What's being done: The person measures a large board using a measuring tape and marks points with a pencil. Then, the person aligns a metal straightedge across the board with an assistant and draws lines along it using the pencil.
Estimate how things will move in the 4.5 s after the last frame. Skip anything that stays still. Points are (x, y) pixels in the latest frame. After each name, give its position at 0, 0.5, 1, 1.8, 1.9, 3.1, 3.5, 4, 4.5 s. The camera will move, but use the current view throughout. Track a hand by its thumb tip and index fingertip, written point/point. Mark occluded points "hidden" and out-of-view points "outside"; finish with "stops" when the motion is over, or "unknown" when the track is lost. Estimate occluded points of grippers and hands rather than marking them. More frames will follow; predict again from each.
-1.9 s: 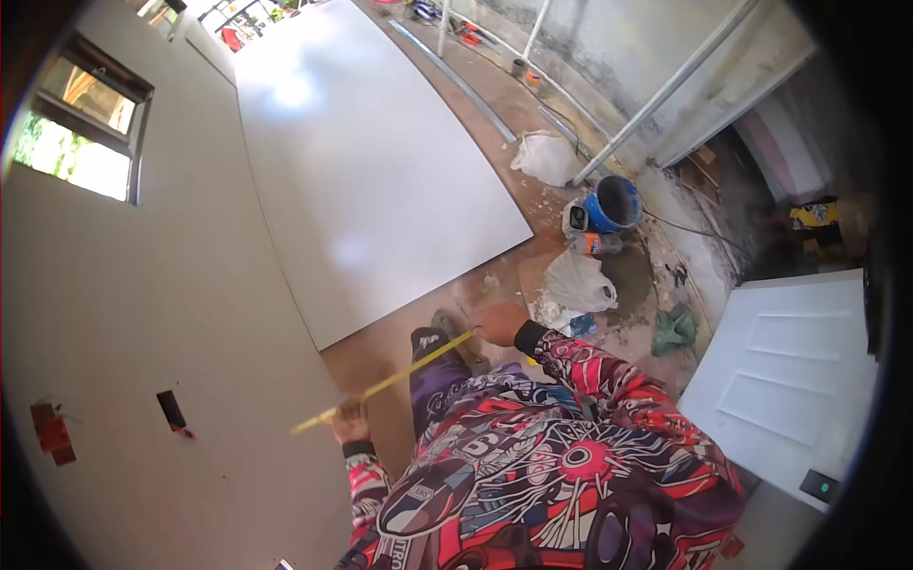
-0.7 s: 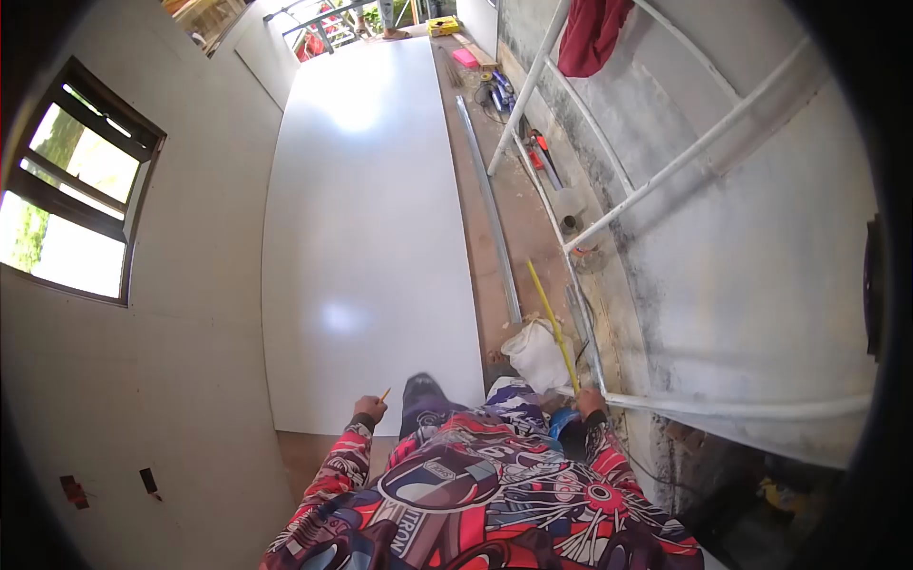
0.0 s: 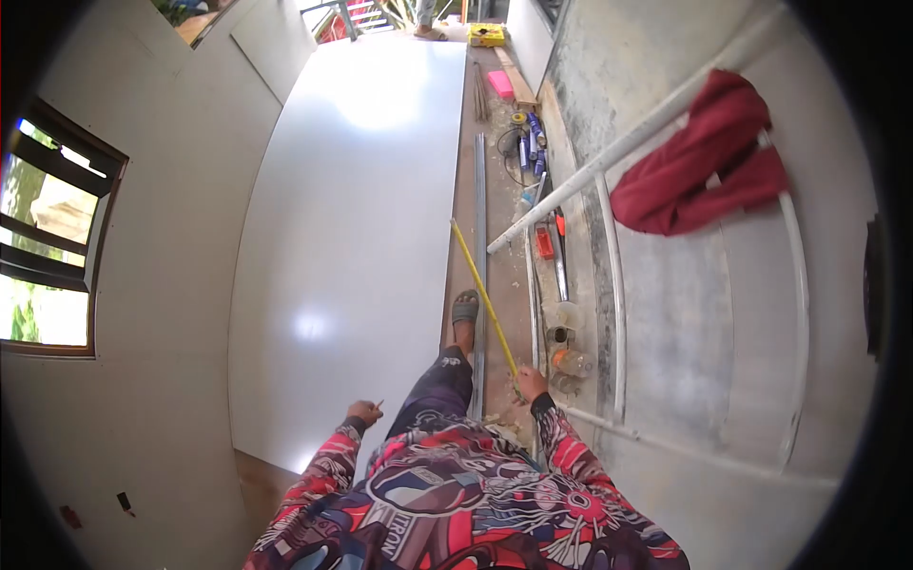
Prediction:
green tape measure with yellow blade: (518, 379) (523, 169) (554, 144) (557, 21) (551, 10) (405, 29) (388, 55) (379, 76) (391, 95)
yellow pencil: (378, 405) (361, 277) hidden hidden hidden hidden hidden hidden (388, 94)
left hand: (381, 411)/(375, 412) (370, 280)/(368, 289) (454, 92)/(450, 99) (426, 43)/(426, 52) (422, 36)/(422, 45) (408, 29)/(399, 34) (394, 52)/(385, 57) (383, 76)/(378, 82) (389, 96)/(389, 101)
right hand: (515, 372)/(513, 374) (524, 166)/(526, 171) (550, 141)/(556, 148) (549, 15)/(548, 20) (544, 5)/(543, 9) (410, 24)/(409, 29) (421, 29)/(422, 33) (411, 40)/(414, 47) (405, 39)/(409, 45)

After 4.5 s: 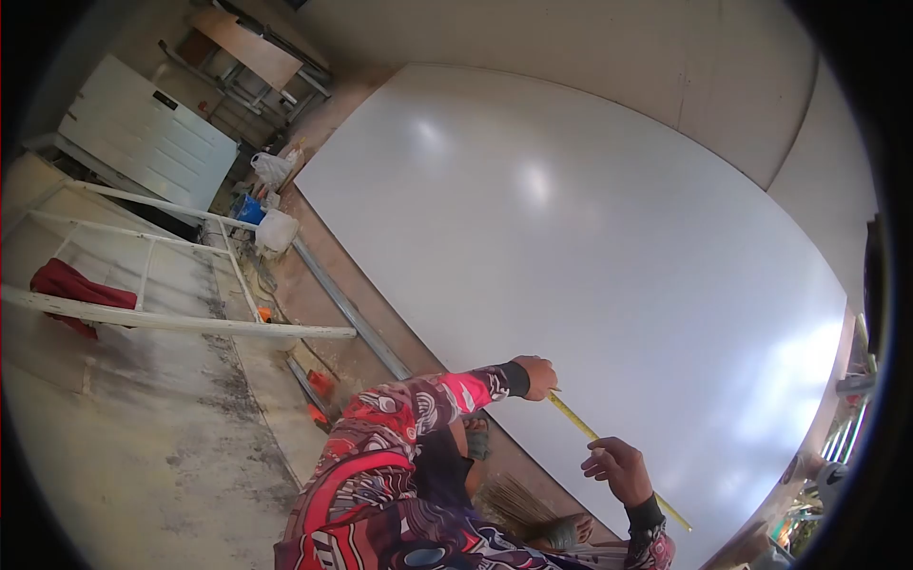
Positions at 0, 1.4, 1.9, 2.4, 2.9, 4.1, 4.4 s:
green tape measure with yellow blade: (551, 393) (551, 415) (551, 415) (549, 408) (563, 408) (779, 401) (792, 418)
yellow pencil: (555, 389) (558, 409) (555, 410) hidden hidden hidden hidden
left hand: (545, 390)/(542, 389) (543, 408)/(538, 405) (545, 409)/(540, 406) (551, 408)/(546, 407) (566, 409)/(563, 407) (776, 371)/(775, 370) (791, 398)/(792, 396)
right hand: (602, 449)/(595, 451) (588, 523)/(583, 504) (581, 528)/(583, 512) (588, 534)/(595, 522) (609, 535)/(618, 525) (663, 558)/(664, 556) (668, 560)/(669, 559)

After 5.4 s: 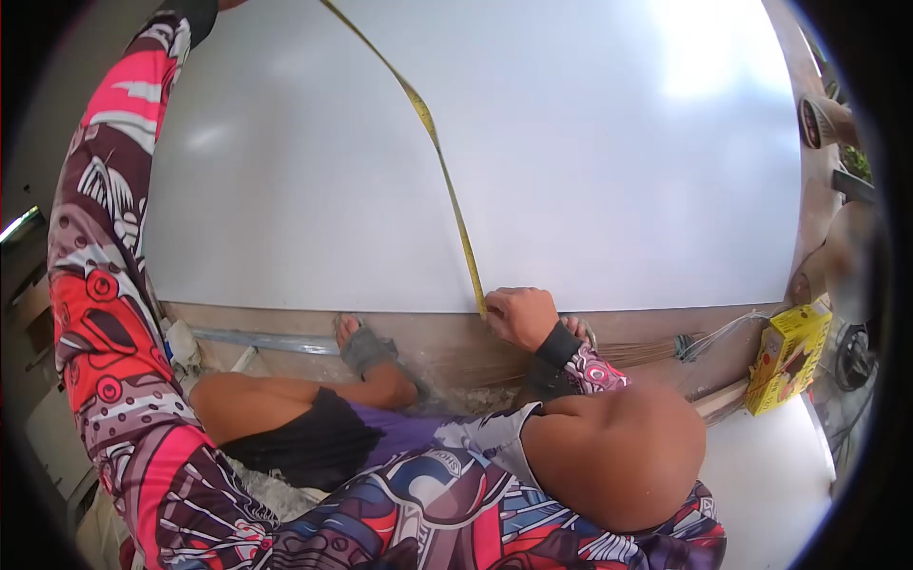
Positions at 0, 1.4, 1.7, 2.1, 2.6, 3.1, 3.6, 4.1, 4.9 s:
green tape measure with yellow blade: (328, 6) (279, 242) (271, 231) (253, 237) (255, 239) (244, 236) stops
yellow pencil: hidden hidden hidden hidden hidden hidden (297, 245) (313, 219) (323, 234)
left hand: outside (285, 248)/(286, 243) (272, 235)/(271, 227) (267, 241)/(261, 230) (271, 247)/(262, 228) (258, 240)/(249, 223) (303, 234)/(308, 233) (314, 224)/(313, 206) (334, 212)/(329, 216)
right hand: (498, 305)/(503, 302) (726, 179)/(722, 161) (469, 177)/(467, 163) (377, 212)/(374, 204) (376, 204)/(372, 202) (371, 199)/(367, 197) stops

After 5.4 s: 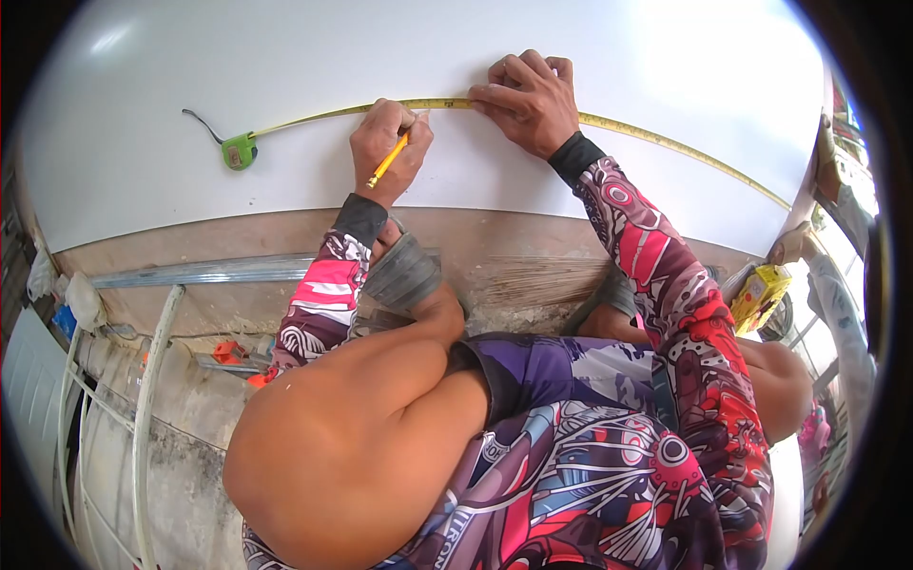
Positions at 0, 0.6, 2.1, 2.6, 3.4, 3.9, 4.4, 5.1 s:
green tape measure with yellow blade: (238, 151) (240, 151) (238, 132) outside hidden hidden hidden hidden
yellow pencil: (389, 157) (392, 157) (242, 168) (122, 48) hidden hidden hidden hidden
left hand: (418, 116)/(404, 126) (423, 116)/(407, 125) (247, 150)/(242, 125) (140, 15)/(147, 7) unknown
right hand: (478, 103)/(474, 98) (479, 105)/(475, 97) (505, 105)/(508, 96) outside unknown

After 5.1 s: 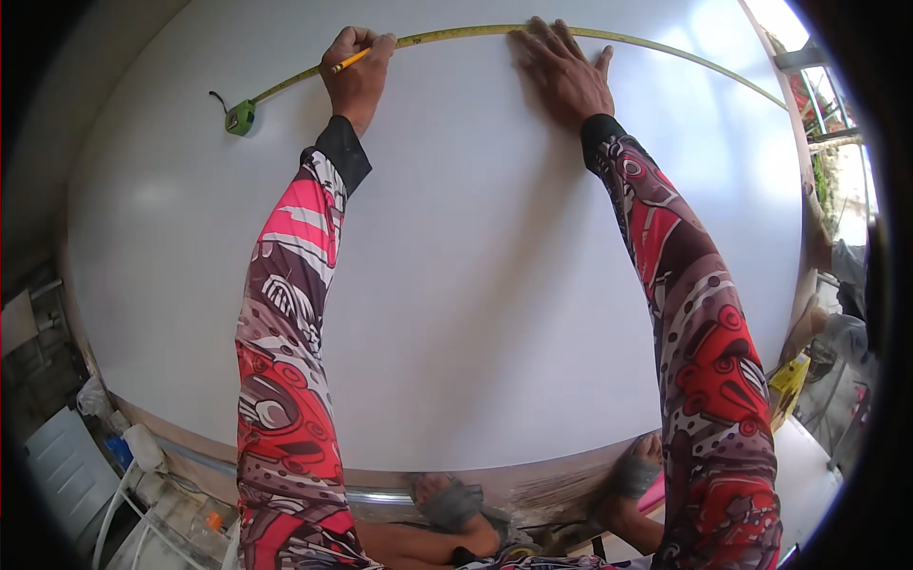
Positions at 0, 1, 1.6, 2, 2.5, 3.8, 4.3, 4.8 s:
green tape measure with yellow blade: hidden hidden hidden hidden (245, 122) (372, 195) (379, 196) (383, 198)
yellow pencil: (352, 60) (353, 60) (356, 63) (356, 63) (315, 84) (361, 199) (357, 194) (360, 190)
left hand: (391, 38)/(383, 49) (388, 45)/(374, 62) (387, 47)/(375, 60) (387, 48)/(374, 62) (344, 43)/(341, 56) (374, 200)/(366, 190) (380, 189)/(380, 187) (381, 187)/(390, 190)

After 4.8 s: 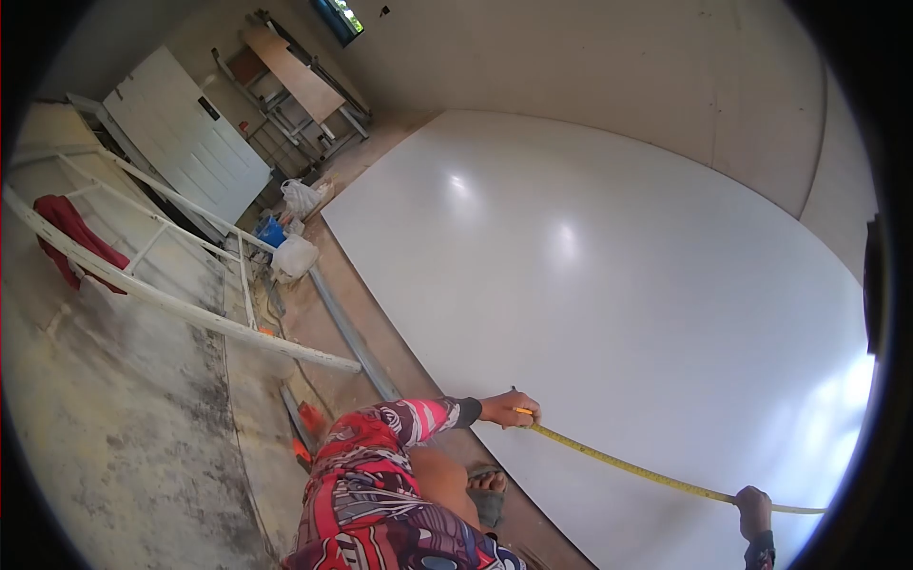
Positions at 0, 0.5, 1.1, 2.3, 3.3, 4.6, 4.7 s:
green tape measure with yellow blade: (529, 422) (534, 421) (545, 421) (549, 395) (548, 392) (813, 437) (818, 454)
yellow pencil: (524, 410) (524, 410) (536, 411) (528, 384) (529, 383) (800, 435) (805, 450)
left hand: (529, 423)/(534, 425) (528, 422)/(535, 423) (538, 423)/(547, 420) (536, 393)/(549, 388) (537, 390)/(552, 384) (808, 431)/(812, 436) (816, 444)/(817, 449)

